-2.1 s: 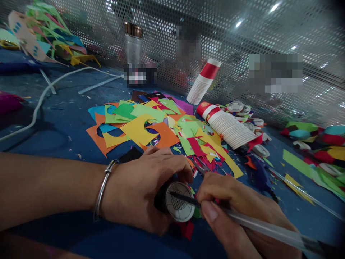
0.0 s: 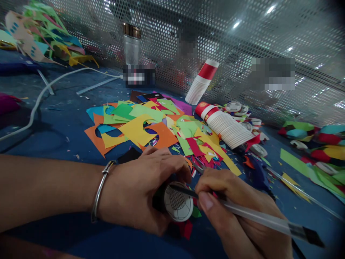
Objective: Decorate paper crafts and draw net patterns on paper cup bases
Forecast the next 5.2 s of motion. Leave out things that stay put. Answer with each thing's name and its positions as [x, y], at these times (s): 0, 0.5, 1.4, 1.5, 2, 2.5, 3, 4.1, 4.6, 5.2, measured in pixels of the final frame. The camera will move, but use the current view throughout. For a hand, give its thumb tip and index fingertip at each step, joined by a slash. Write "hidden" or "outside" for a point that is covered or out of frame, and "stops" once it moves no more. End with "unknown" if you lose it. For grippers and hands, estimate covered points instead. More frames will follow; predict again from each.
black pen with translucent barrel: [243, 212] [247, 215] [245, 212] [245, 214] [256, 219] [246, 211] [253, 215] [268, 211] [276, 214] [264, 213]
left hand: [171, 222]/[187, 188] [170, 223]/[187, 189] [170, 220]/[186, 188] [170, 219]/[186, 188] [170, 221]/[185, 188] [172, 219]/[186, 189] [172, 220]/[185, 190] [171, 243]/[188, 185] [178, 240]/[191, 179] [169, 222]/[196, 179]
right hand: [204, 190]/[199, 201] [207, 193]/[201, 203] [206, 189]/[201, 201] [206, 191]/[201, 201] [214, 192]/[209, 207] [207, 191]/[204, 200] [209, 194]/[207, 203] [221, 189]/[220, 205] [224, 190]/[220, 203] [216, 191]/[213, 202]

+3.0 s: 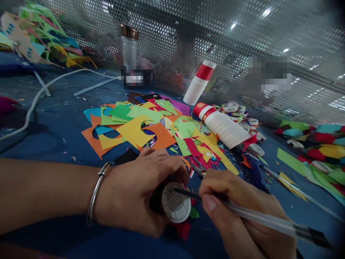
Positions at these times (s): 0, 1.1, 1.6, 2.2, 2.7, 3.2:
black pen with translucent barrel: [249, 214] [263, 211] [271, 214] [259, 212] [242, 194] [251, 189]
left hand: [169, 221]/[183, 190] [168, 244]/[185, 185] [176, 241]/[188, 180] [167, 223]/[193, 180] [170, 226]/[191, 182] [172, 234]/[188, 184]
right hand: [206, 194]/[203, 204] [218, 190]/[217, 206] [220, 190]/[217, 203] [213, 191]/[209, 203] [209, 181]/[204, 190] [210, 179]/[207, 189]

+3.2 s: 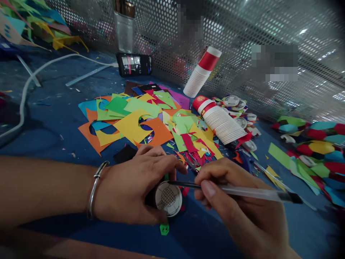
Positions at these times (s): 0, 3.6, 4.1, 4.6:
black pen with translucent barrel: [235, 191] hidden [206, 208] [208, 211]

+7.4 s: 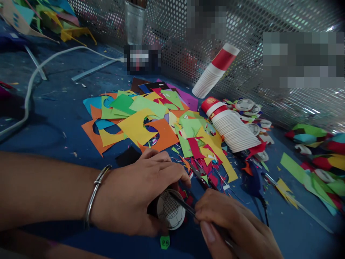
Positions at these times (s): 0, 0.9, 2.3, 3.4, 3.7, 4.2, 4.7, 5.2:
black pen with translucent barrel: [217, 230] [220, 232] [222, 230] [223, 233] [224, 232] [221, 234] [217, 233] [230, 234]
left hand: [164, 229]/[187, 191] [165, 228]/[186, 192] [163, 226]/[187, 193] [164, 230]/[187, 193] [161, 228]/[186, 192] [166, 226]/[186, 192] [165, 228]/[186, 192] [167, 243]/[187, 190]
right hand: [212, 216]/[200, 223] [213, 218]/[205, 227] [215, 215]/[206, 226] [217, 220]/[208, 232] [216, 219]/[209, 229] [211, 222]/[206, 233] [211, 222]/[204, 232] [219, 221]/[213, 227]

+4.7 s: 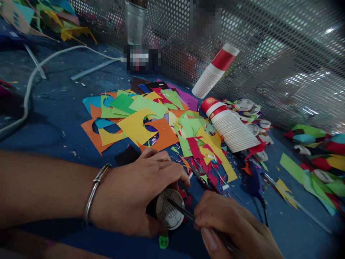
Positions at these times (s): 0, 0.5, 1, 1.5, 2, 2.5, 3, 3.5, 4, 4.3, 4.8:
decorated paper cup with net pattern on its base: [169, 209] [170, 210] [168, 214] stops
black pen with translucent barrel: [216, 232] [229, 233] [256, 241] [257, 241] [246, 249] [238, 251] [232, 245] [231, 249] [224, 248] [229, 249] [226, 251]
left hand: [164, 228]/[186, 191] [166, 243]/[186, 189] [150, 217]/[196, 188] [159, 243]/[190, 185] [159, 238]/[190, 188] [158, 230]/[186, 194] [160, 235]/[183, 198] [155, 228]/[182, 198] [159, 226]/[182, 196] [159, 238]/[180, 198] [158, 241]/[181, 200]
right hand: [210, 221]/[203, 231] [218, 220]/[212, 226] [224, 213]/[215, 219] [222, 213]/[215, 217] [220, 221]/[210, 232] [216, 221]/[205, 231] [214, 219]/[203, 227] [212, 222]/[200, 230] [213, 227]/[203, 237] [210, 224]/[201, 230] [208, 230]/[204, 240]

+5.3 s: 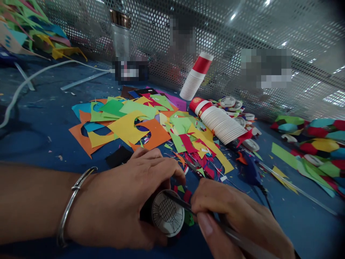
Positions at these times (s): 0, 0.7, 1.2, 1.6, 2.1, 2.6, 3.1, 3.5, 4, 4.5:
black pen with translucent barrel: [225, 229] [226, 233] [226, 231] [230, 233] [231, 233] stops
left hand: [156, 225]/[177, 192] [155, 226]/[176, 191] [153, 229]/[176, 191] [153, 228]/[177, 192] [154, 231]/[178, 191] [155, 228]/[177, 190] [159, 240]/[176, 193] [158, 240]/[178, 192] [157, 229]/[177, 192] [157, 236]/[177, 193]
right hand: [203, 208]/[194, 219] [207, 210]/[199, 219] [207, 210]/[198, 217] [210, 213]/[201, 222] [211, 215]/[202, 222] [211, 214]/[201, 220] [210, 213]/[202, 221] [211, 211]/[204, 224] [215, 214]/[206, 228] [214, 218]/[207, 227]

